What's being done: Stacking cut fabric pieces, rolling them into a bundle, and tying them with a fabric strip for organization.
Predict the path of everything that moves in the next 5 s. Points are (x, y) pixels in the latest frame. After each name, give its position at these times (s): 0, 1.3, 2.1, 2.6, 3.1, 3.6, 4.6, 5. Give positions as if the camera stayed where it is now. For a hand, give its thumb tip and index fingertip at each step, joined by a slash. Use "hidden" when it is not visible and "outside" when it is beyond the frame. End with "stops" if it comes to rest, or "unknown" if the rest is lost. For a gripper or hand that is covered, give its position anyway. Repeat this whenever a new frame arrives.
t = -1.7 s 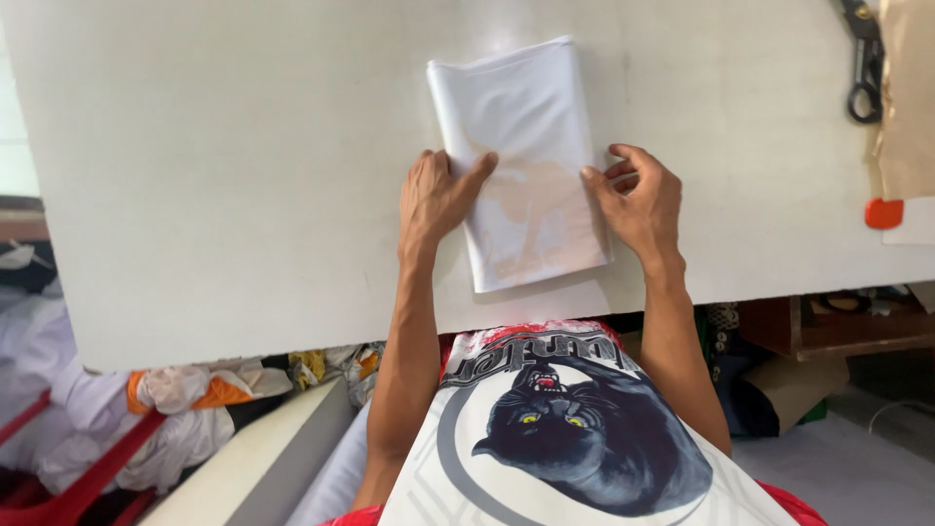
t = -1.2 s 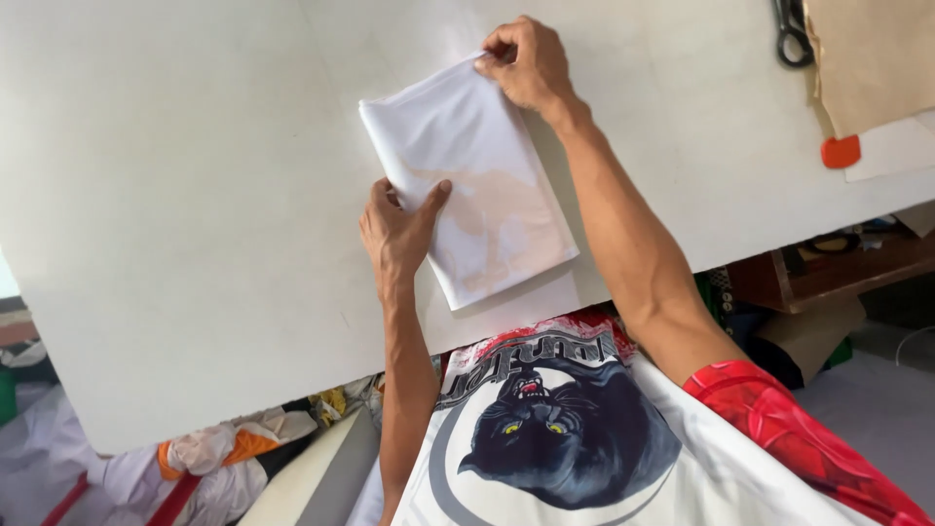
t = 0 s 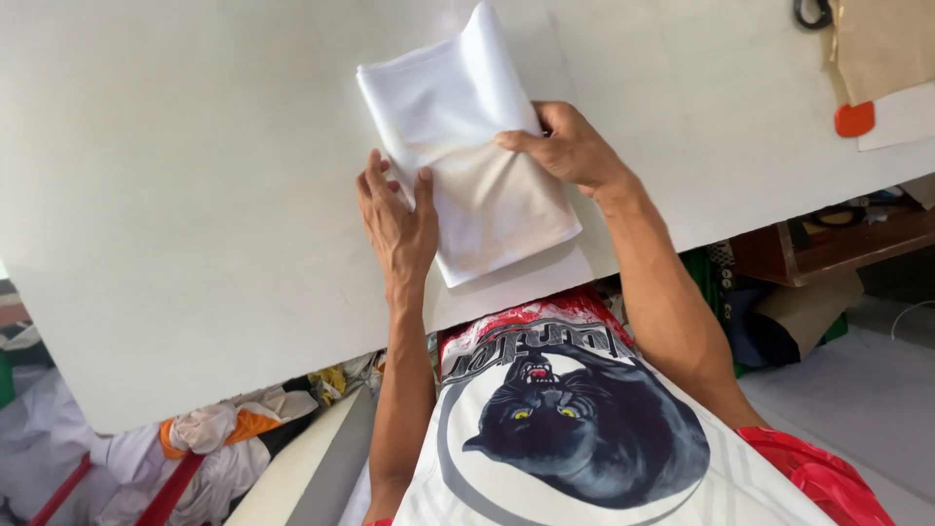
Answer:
stack of white printed fabric pieces: (467, 158) (467, 237) (432, 243) (419, 243) (444, 186) (458, 109) (492, 127) (507, 135)
left hand: (423, 171)/(376, 156) (348, 195)/(441, 202) (338, 187)/(412, 160) (293, 254)/(362, 228) (293, 256)/(316, 211) (400, 182)/(387, 179) (589, 375)/(589, 368) (556, 338)/(556, 349)
right hand: (491, 137)/(500, 137) (448, 159)/(439, 168) (419, 164)/(415, 144) (361, 229)/(385, 176) (386, 242)/(398, 203) (416, 165)/(379, 122) unknown

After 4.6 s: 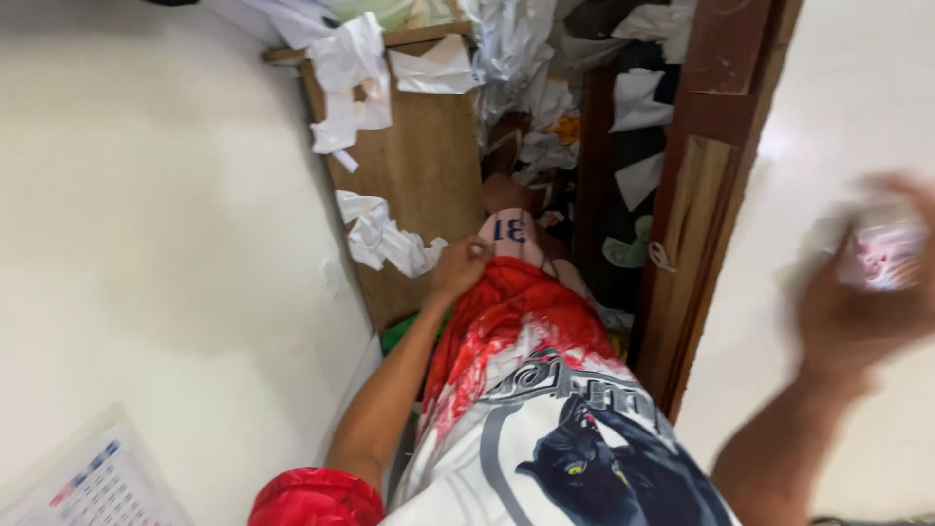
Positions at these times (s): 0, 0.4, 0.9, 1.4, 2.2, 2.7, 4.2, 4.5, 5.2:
stack of white printed fabric pieces: (924, 250) (924, 270) (924, 270) (924, 270) (924, 270) (924, 270) (924, 270) (924, 270) outside
long narrow white fabric strip: hidden hidden hidden hidden (518, 41) (569, 7) outside outside outside
left hand: (490, 250)/(490, 248) (526, 215)/(498, 207) (512, 150)/(500, 142) (506, 122)/(494, 129) (504, 128)/(496, 135) (504, 131)/(495, 114) unknown

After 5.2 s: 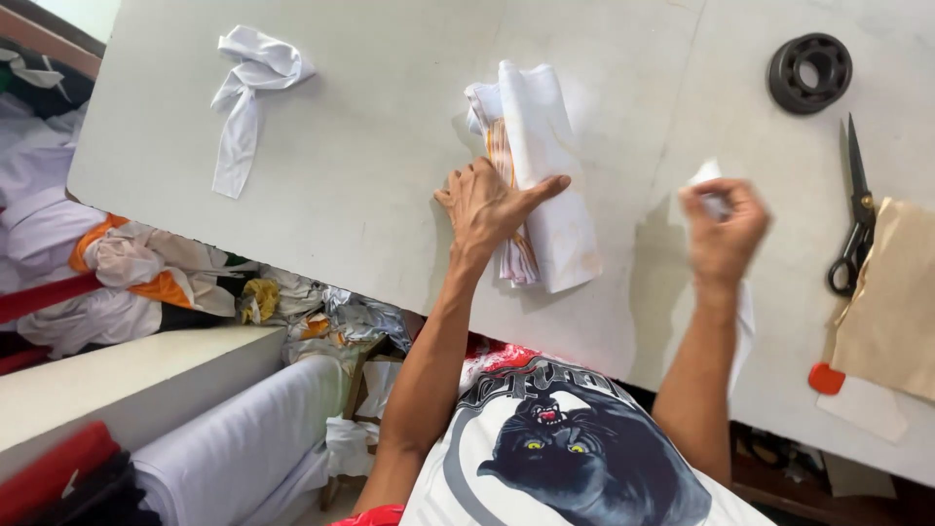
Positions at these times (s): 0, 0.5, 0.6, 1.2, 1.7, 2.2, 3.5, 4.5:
stack of white printed fabric pieces: (536, 178) (526, 188) (519, 189) (398, 252) (574, 211) (595, 222) stops
long narrow white fabric strip: (738, 292) (711, 293) (713, 299) (547, 236) (600, 260) (618, 280) (598, 192) (593, 213)
left hand: (568, 178)/(497, 179) (549, 193)/(499, 179) (538, 198)/(489, 182) (403, 259)/(369, 245) (563, 226)/(541, 190) (601, 238)/(570, 203) (570, 203)/(569, 199) (605, 201)/(587, 204)
right hand: (689, 188)/(704, 188) (641, 209)/(661, 208) (637, 208)/(655, 220) (607, 295)/(634, 294) (611, 268)/(616, 268) (633, 347)/(651, 348) (576, 208)/(586, 192) (591, 235)/(601, 218)

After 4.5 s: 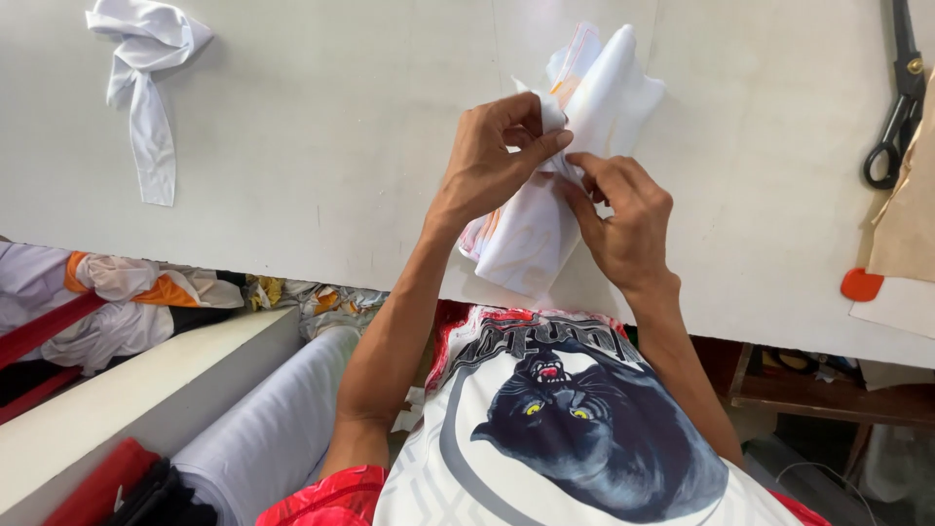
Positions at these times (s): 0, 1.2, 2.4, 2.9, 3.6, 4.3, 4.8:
stack of white printed fabric pieces: (562, 164) (562, 164) (562, 164) (563, 166) (563, 184) (560, 191) (560, 193)
long narrow white fabric strip: (558, 153) (561, 159) (544, 160) (549, 166) (543, 181) (547, 184) (549, 189)
left hand: (572, 135)/(551, 142) (513, 154)/(554, 135) (450, 108)/(451, 116) (501, 85)/(487, 115) (488, 78)/(481, 109) (525, 85)/(524, 113) (533, 161)/(526, 169)
right hand: (565, 177)/(573, 155) (586, 162)/(584, 170) (612, 194)/(624, 214) (612, 191)/(611, 215) (583, 236)/(589, 256) (559, 244)/(566, 239) (563, 234)/(555, 229)

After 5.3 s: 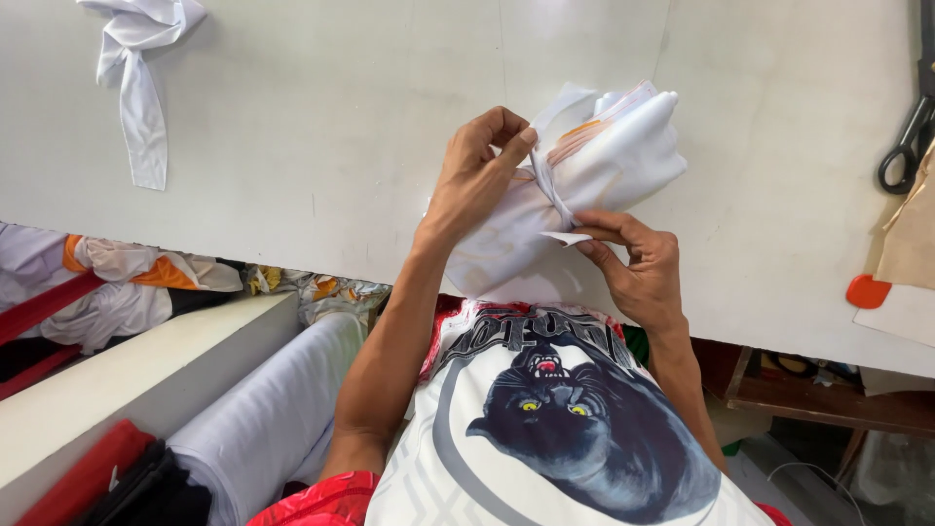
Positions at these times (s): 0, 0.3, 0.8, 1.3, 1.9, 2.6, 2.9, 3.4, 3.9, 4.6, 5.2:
stack of white printed fabric pieces: (562, 183) (562, 183) (562, 183) (562, 183) (562, 183) (562, 183) (562, 183) (562, 183) (558, 194) (563, 193) (556, 202)
long narrow white fabric strip: (546, 178) (560, 201) (571, 213) (551, 190) (558, 200) (540, 200) (537, 194) (541, 200) (546, 212) stops
left hand: (537, 134)/(537, 140) (557, 141)/(561, 148) (571, 188)/(563, 197) (551, 211)/(542, 226) (551, 207)/(557, 209) (542, 211)/(521, 170) (535, 200)/(533, 203) (539, 210)/(543, 215) (532, 231)/(516, 233) (522, 221)/(515, 217) (537, 250)/(487, 176)
right hand: (578, 239)/(577, 217) (584, 241)/(577, 250) (598, 239)/(592, 247) (570, 196)/(557, 146) (554, 210)/(585, 192) (553, 206)/(550, 204) (554, 203)/(550, 207) (554, 207)/(553, 205) (560, 201)/(566, 202) (591, 211)/(622, 230) (630, 234)/(616, 249)

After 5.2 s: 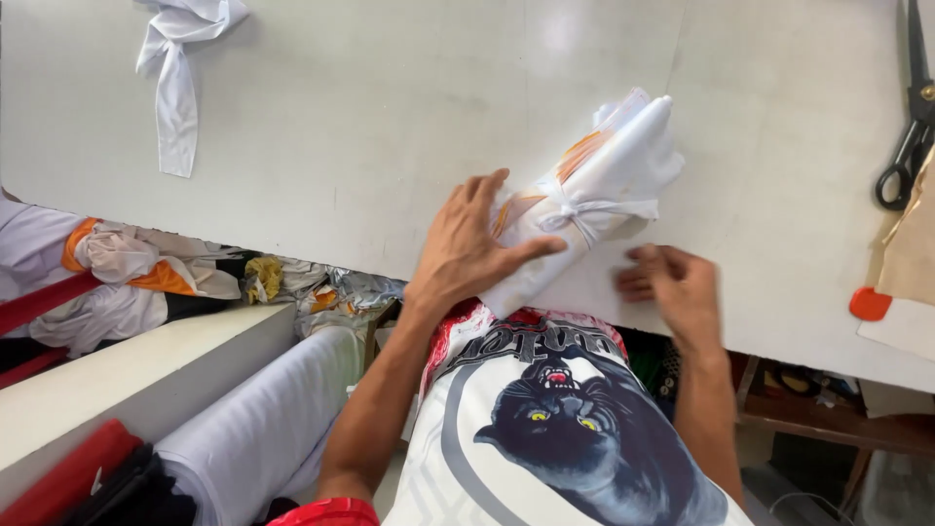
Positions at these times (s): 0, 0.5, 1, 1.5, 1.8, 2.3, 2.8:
stack of white printed fabric pieces: (577, 202) (550, 211) (546, 220) (531, 191) (539, 187) (553, 206) (570, 236)
long narrow white fabric strip: (573, 212) (541, 231) (534, 233) (514, 197) (530, 192) (548, 198) (575, 227)
left hand: (561, 244)/(512, 176) (565, 270)/(522, 225) (419, 214)/(411, 211) (356, 171)/(355, 192) (369, 177)/(365, 198) (417, 210)/(404, 230) (439, 208)/(428, 218)
right hand: (643, 240)/(628, 255) (607, 230)/(577, 220) (558, 240)/(541, 216) (538, 186)/(524, 181) (564, 187)/(538, 187) (568, 214)/(550, 196) (597, 248)/(577, 223)

